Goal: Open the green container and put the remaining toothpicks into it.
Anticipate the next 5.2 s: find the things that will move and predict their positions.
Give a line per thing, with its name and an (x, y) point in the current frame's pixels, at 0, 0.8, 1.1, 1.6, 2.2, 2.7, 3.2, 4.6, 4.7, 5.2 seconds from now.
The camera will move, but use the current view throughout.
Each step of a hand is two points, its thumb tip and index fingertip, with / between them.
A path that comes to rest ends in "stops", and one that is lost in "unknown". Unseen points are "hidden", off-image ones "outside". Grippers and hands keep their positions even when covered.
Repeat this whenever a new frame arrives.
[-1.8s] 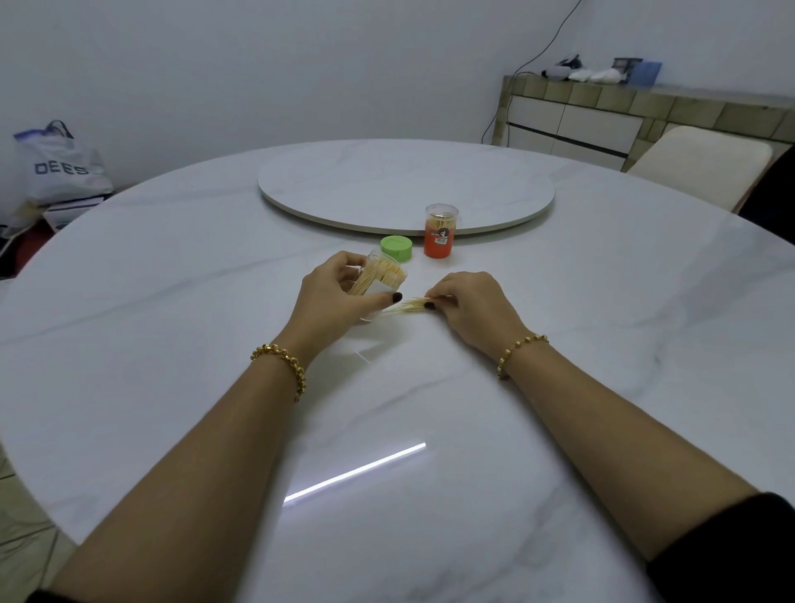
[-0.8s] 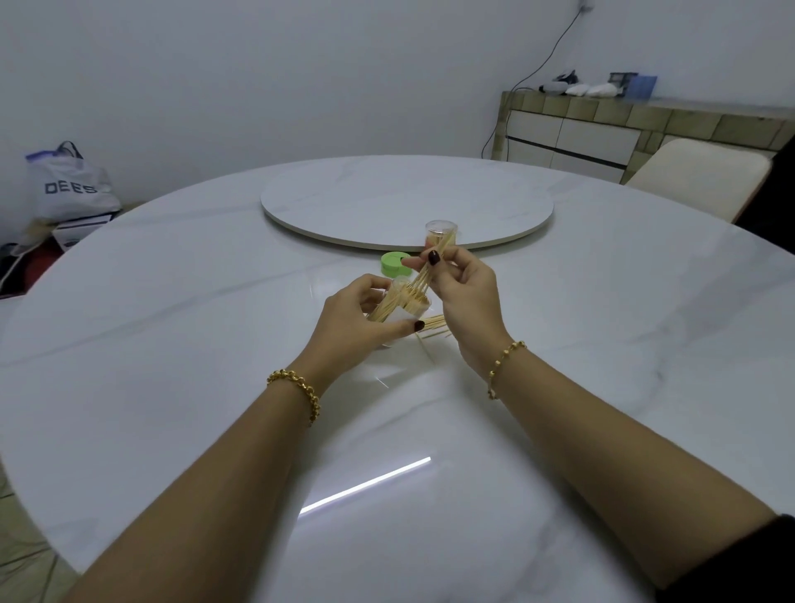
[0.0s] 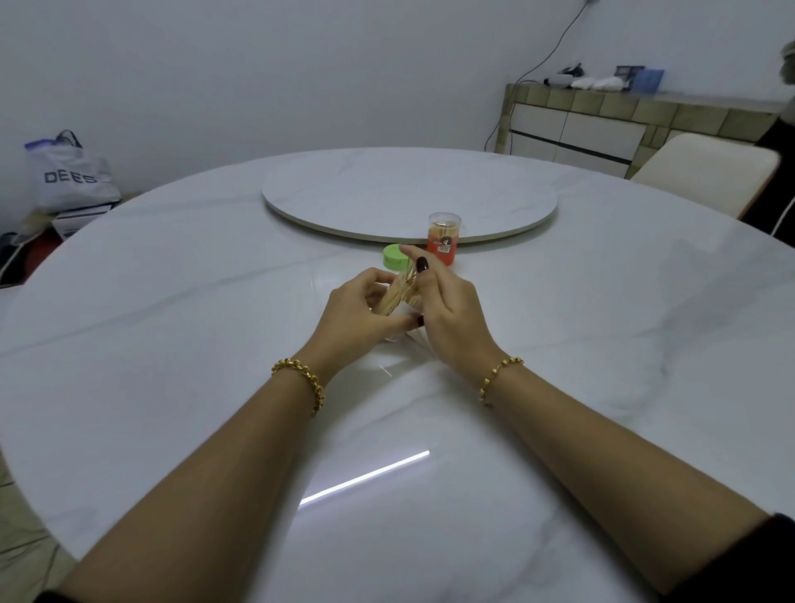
clear toothpick container with white and green label: (397, 303) (386, 295) (386, 295) (383, 293) (378, 293) (382, 293) (376, 292) (386, 295) stops
bunch of toothpicks: (405, 281) (388, 280) (386, 280) hidden hidden hidden hidden hidden hidden hidden
bunch of toothpicks: hidden hidden hidden hidden (423, 322) (423, 322) (409, 318) (428, 216) (411, 228) (383, 271)
left hand: (423, 317)/(406, 284) (414, 303)/(390, 275) (414, 300)/(396, 275) (411, 301)/(393, 272) (400, 303)/(378, 272) (403, 303)/(380, 273) (400, 300)/(376, 270) (408, 303)/(386, 275) stops
right hand: (423, 266)/(401, 249) (416, 279)/(401, 246) (409, 276)/(399, 242) (408, 280)/(388, 254) (442, 311)/(430, 288) (455, 334)/(447, 315) (432, 308)/(422, 307) (429, 218)/(418, 222) (412, 232)/(403, 237) (398, 255)/(382, 239)

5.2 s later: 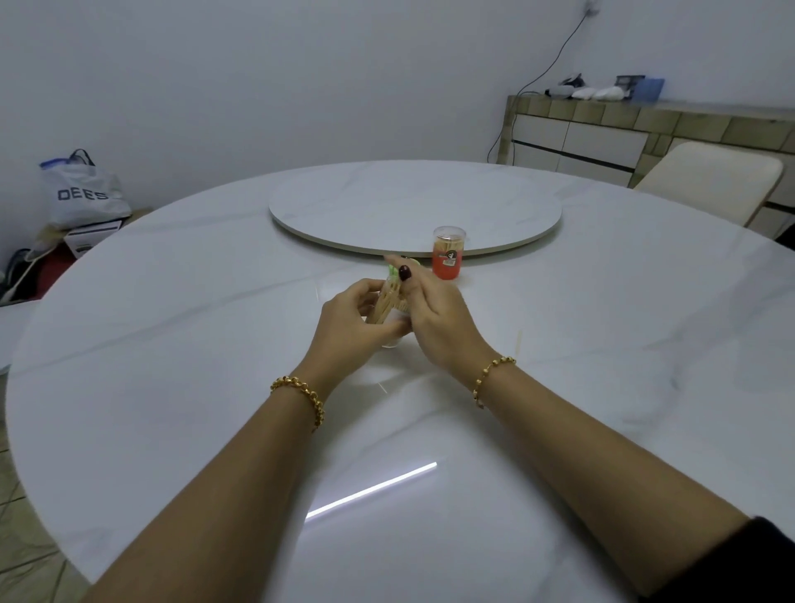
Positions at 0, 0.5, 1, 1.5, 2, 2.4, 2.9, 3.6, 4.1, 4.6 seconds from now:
clear toothpick container with white and green label: (391, 311) (406, 312) (398, 312) (369, 300) (369, 303) (380, 308) (397, 312) (397, 312) (387, 315) (385, 303)
bunch of toothpicks: hidden (446, 326) (446, 326) (446, 326) (408, 319) (418, 306) (435, 252) (413, 279) hidden hidden
left hand: (414, 320)/(397, 290) (427, 322)/(407, 289) (421, 320)/(398, 288) (392, 304)/(368, 281) (391, 307)/(367, 283) (400, 314)/(376, 287) (420, 324)/(397, 294) (421, 322)/(401, 293) (405, 322)/(403, 304) (408, 313)/(390, 287)
right hand: (405, 271)/(388, 255) (477, 308)/(458, 302) (502, 339)/(496, 339) (430, 321)/(423, 302) (429, 312)/(418, 314) (437, 304)/(423, 304) (436, 248)/(428, 247) (427, 268)/(402, 247) (396, 281)/(382, 268) (407, 285)/(385, 266)

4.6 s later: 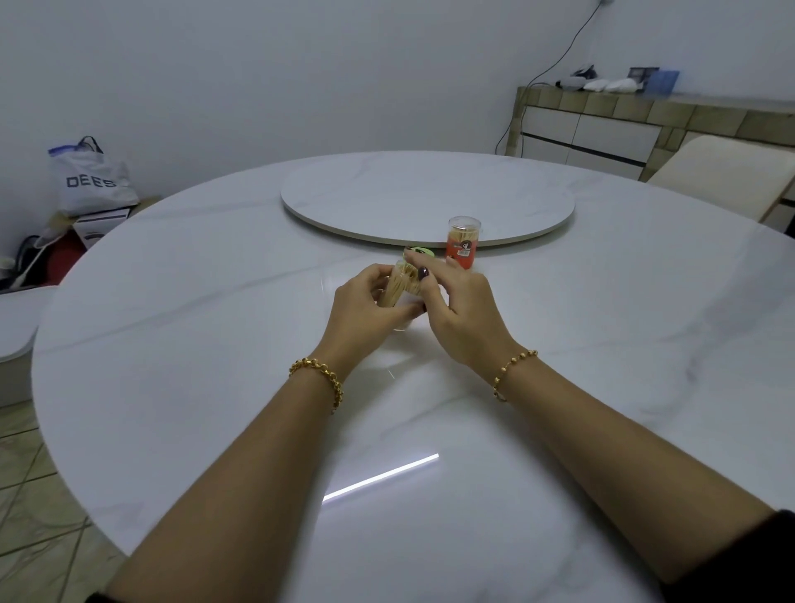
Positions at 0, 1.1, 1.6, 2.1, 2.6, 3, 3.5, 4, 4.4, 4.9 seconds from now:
clear toothpick container with white and green label: (402, 291) (395, 289) (393, 290) (399, 294) (413, 299) (412, 303) (403, 300) (404, 301) (404, 300) (427, 310)
small bunch of toothpicks: (446, 312) (446, 312) (429, 328) (453, 299) (445, 280) hidden hidden hidden hidden hidden
pair of toothpicks: hidden hidden hidden (447, 319) (447, 319) (447, 319) (447, 319) (439, 328) (449, 289) (432, 290)
left hand: (426, 301)/(408, 275) (417, 297)/(394, 267) (417, 297)/(392, 268) (420, 303)/(397, 272) (439, 312)/(417, 279) (438, 314)/(424, 282) (428, 310)/(406, 278) (426, 311)/(404, 280) (426, 310)/(405, 280) (451, 324)/(433, 288)
right hand: (428, 272)/(404, 253) (444, 311)/(452, 321) (447, 312)/(441, 313) (469, 297)/(458, 297) (446, 271)/(438, 271) (432, 272)/(412, 242) (453, 314)/(447, 307) (455, 317)/(453, 318) (480, 291)/(471, 288) (442, 274)/(438, 274)

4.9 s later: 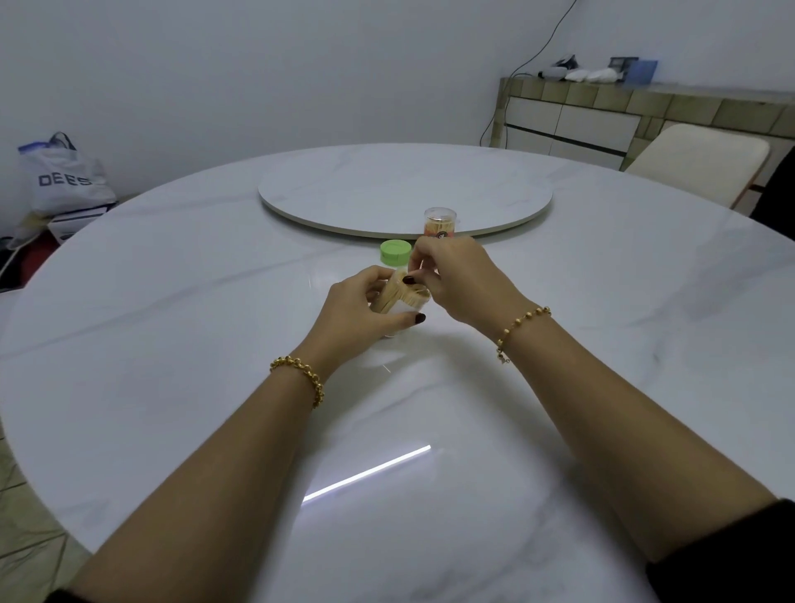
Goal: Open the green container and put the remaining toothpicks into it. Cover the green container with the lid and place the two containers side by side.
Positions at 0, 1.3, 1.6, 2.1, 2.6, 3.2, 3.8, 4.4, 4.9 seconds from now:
clear toothpick container with white and green label: (400, 301) (370, 290) (375, 290) (360, 285) (350, 278) (353, 277) (411, 293) (410, 306) (404, 305)
green lid: (396, 252) (396, 252) (396, 252) (396, 252) (396, 252) (397, 253) (435, 257) (426, 268) (416, 268)
left hand: (423, 314)/(406, 279) (391, 288)/(375, 267) (398, 299)/(380, 270) (381, 291)/(359, 265) (367, 286)/(348, 260) (369, 295)/(361, 276) (424, 310)/(425, 287) (426, 326)/(435, 301) (420, 322)/(427, 299)
right hand: (414, 265)/(411, 265) (388, 270)/(365, 272) (402, 269)/(388, 278) (398, 268)/(383, 257) (383, 270)/(400, 243) (386, 256)/(405, 241) (440, 271)/(429, 238) (422, 280)/(404, 244) (394, 279)/(410, 256)

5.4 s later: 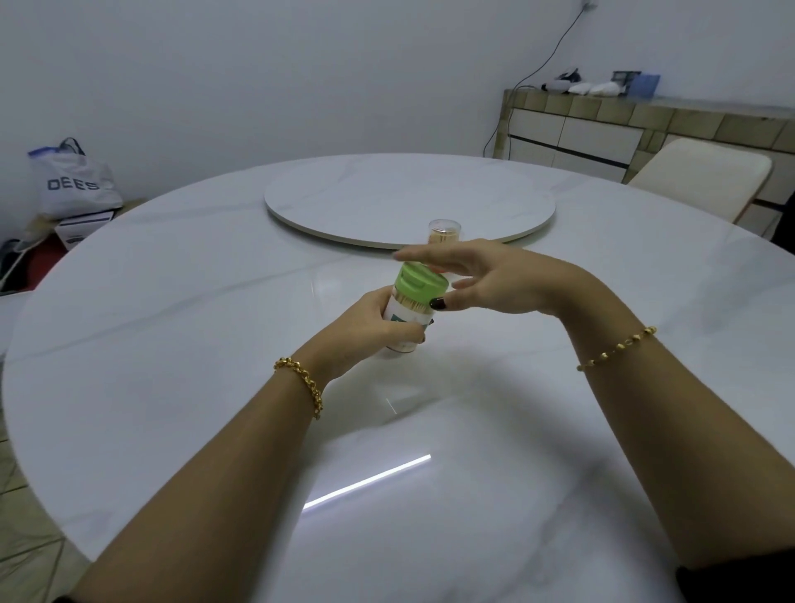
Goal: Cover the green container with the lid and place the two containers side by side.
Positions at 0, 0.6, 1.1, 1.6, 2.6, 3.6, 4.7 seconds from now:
clear toothpick container with white and green label: (407, 318) (409, 316) (408, 317) (408, 316) (400, 301) (395, 270) (399, 307)
green lid: (421, 282) (421, 281) (420, 280) (425, 280) (407, 275) (401, 237) (402, 277)
red toothpick container: (443, 239) (443, 239) (443, 239) (443, 239) (443, 239) (444, 245) (442, 299)
left hand: (424, 335)/(429, 312) (427, 335)/(429, 308) (428, 334)/(428, 306) (441, 334)/(433, 317) (442, 301)/(413, 293) (411, 271)/(391, 246) (405, 329)/(398, 293)
right hand: (435, 307)/(394, 258) (419, 269)/(410, 251) (400, 285)/(418, 264) (406, 264)/(428, 272) (435, 234)/(439, 262) (430, 258)/(451, 249) (424, 327)/(440, 296)

